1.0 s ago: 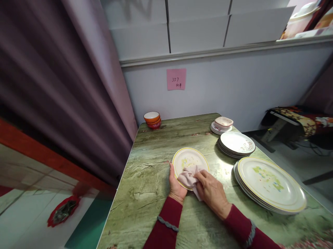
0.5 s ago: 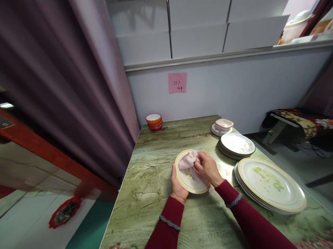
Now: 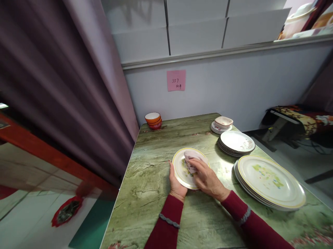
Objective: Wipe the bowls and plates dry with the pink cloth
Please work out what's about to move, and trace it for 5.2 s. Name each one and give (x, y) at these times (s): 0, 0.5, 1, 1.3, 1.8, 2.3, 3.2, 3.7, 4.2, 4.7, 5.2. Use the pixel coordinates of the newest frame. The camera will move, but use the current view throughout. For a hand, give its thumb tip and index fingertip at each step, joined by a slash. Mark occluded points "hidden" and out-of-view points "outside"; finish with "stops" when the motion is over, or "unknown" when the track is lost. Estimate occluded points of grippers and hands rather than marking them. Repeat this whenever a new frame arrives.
pink cloth: (190, 163) (193, 164) (175, 165) (191, 159) (176, 170) (192, 174) (199, 155) (182, 155) (186, 155) (184, 156) (186, 154)
right hand: (197, 174)/(189, 161) (196, 171)/(194, 160) (184, 172)/(177, 165) (198, 164)/(191, 158) (181, 177)/(175, 171) (197, 180)/(193, 169) (200, 159)/(199, 154) (184, 157)/(182, 155) (186, 154)/(184, 152) (186, 154)/(184, 152) (188, 152)/(186, 150)

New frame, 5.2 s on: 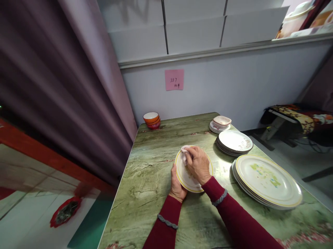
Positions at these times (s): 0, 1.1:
small yellow-rimmed floral plate: (194, 169) (186, 165)
pink cloth: (184, 154) (192, 156)
left hand: (176, 163)/(186, 157) (167, 163)/(178, 155)
right hand: (186, 152)/(184, 150) (192, 158)/(191, 152)

